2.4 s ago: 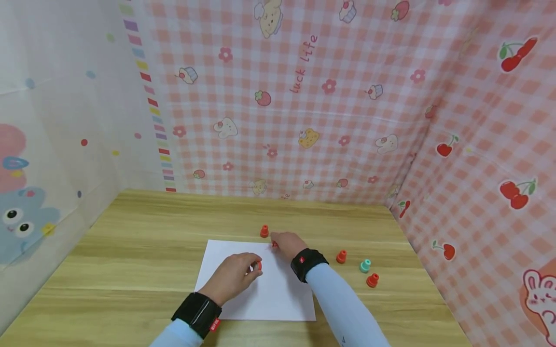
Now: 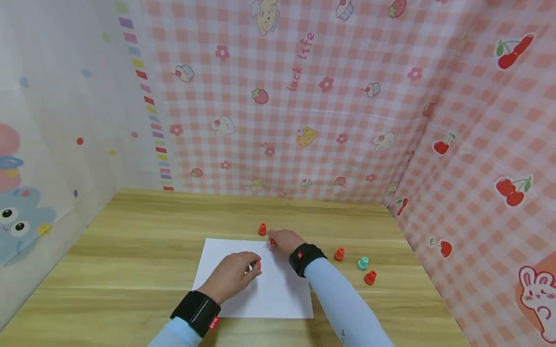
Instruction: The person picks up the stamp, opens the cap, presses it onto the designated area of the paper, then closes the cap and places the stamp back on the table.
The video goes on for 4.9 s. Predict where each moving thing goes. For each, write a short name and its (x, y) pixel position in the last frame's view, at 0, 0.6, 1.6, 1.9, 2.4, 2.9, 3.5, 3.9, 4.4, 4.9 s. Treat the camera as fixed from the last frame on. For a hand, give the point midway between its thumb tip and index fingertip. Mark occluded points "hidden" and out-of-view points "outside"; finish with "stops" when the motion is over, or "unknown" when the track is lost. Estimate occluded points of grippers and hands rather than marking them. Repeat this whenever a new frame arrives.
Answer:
small red stamp: (273, 242) (279, 236) (280, 244) (272, 250) (266, 252) (265, 253) (262, 250) (262, 252) (260, 254) (275, 244)
red stamp cap: (258, 264) (257, 265) (255, 254) (257, 252) (260, 250) (261, 251) (259, 249) (259, 251) (257, 254) (273, 245)
left hand: (261, 264) (260, 263) (258, 251) (259, 253) (262, 249) (263, 249) (263, 247) (263, 249) (261, 250) (254, 261)
right hand: (270, 240) (273, 235) (278, 238) (272, 244) (265, 248) (264, 247) (263, 244) (262, 247) (261, 248) (274, 238)

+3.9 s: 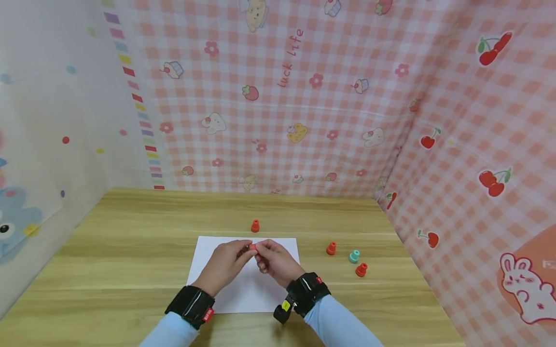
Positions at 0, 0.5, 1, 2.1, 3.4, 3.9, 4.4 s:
small red stamp: (255, 248) (253, 250) (268, 240) (268, 228) stops
red stamp cap: (252, 247) (250, 250) (266, 242) hidden (269, 232) stops
left hand: (256, 246) (254, 247) (247, 258) (238, 273) (233, 276) stops
right hand: (255, 243) (254, 244) (266, 234) (267, 224) (297, 218) (323, 231) (328, 242)

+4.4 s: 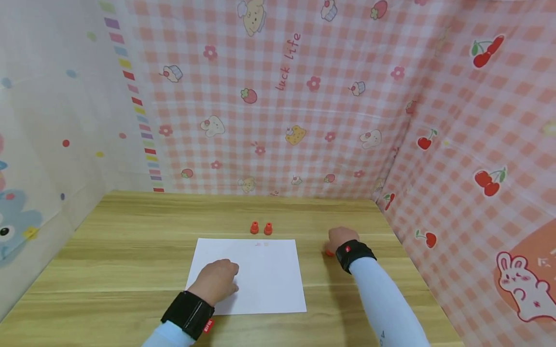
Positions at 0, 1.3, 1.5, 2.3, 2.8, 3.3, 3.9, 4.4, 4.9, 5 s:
small red stamp: (329, 253) (321, 241) (320, 240) (297, 247) (277, 254) (258, 261) stops
red stamp cap: (329, 255) hidden hidden (293, 248) (275, 254) (256, 261) stops
left hand: (236, 279) (237, 278) (238, 278) (243, 276) (251, 267) (259, 257) stops
right hand: (327, 243) (320, 241) (316, 238) (295, 241) (276, 248) (258, 253) stops

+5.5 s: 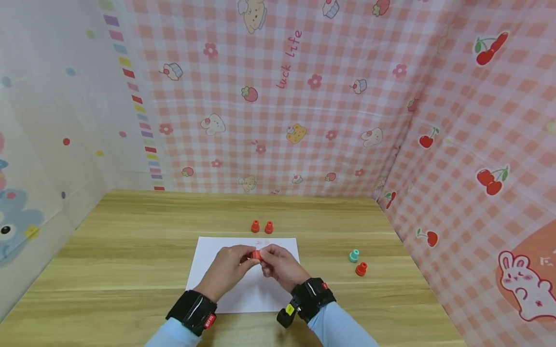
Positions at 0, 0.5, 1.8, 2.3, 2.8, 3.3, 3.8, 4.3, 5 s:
small red stamp: (258, 254) (263, 251) (280, 232) (275, 237) stops
right hand: (259, 250) (264, 245) (276, 231) (273, 235) stops

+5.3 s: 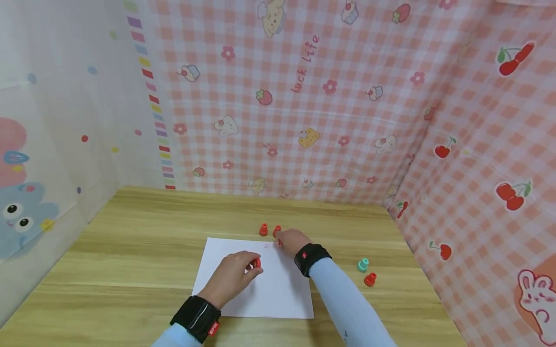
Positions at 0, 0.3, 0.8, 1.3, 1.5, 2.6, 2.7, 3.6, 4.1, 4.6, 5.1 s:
small red stamp: (280, 243) (280, 242) (280, 242) (281, 242) (282, 240) (301, 236) (302, 238) (276, 263) (271, 264) stops
red stamp cap: (257, 262) (259, 264) (258, 263) (257, 263) (256, 263) (261, 261) (261, 261) (262, 262) (266, 263) stops
left hand: (262, 262) (262, 264) (262, 263) (262, 263) (261, 262) (265, 260) (265, 260) (267, 262) (270, 263) (273, 261) (274, 266)
right hand: (277, 240) (277, 240) (276, 240) (278, 239) (278, 238) (294, 234) (296, 236) (276, 258) (272, 258) stops

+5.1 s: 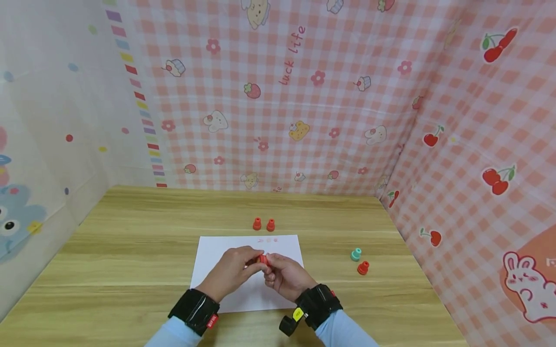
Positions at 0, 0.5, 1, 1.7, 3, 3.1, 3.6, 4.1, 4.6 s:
small red stamp: (264, 259) (261, 262) (270, 252) (292, 227) (282, 227) stops
red stamp cap: (261, 258) (258, 261) (267, 253) (289, 231) hidden hidden (285, 230) stops
left hand: (267, 260) (263, 263) (256, 262) (251, 271) stops
right hand: (264, 253) (261, 255) (268, 246) (287, 227) (281, 222) (281, 221) (288, 219) (313, 216) (343, 226)

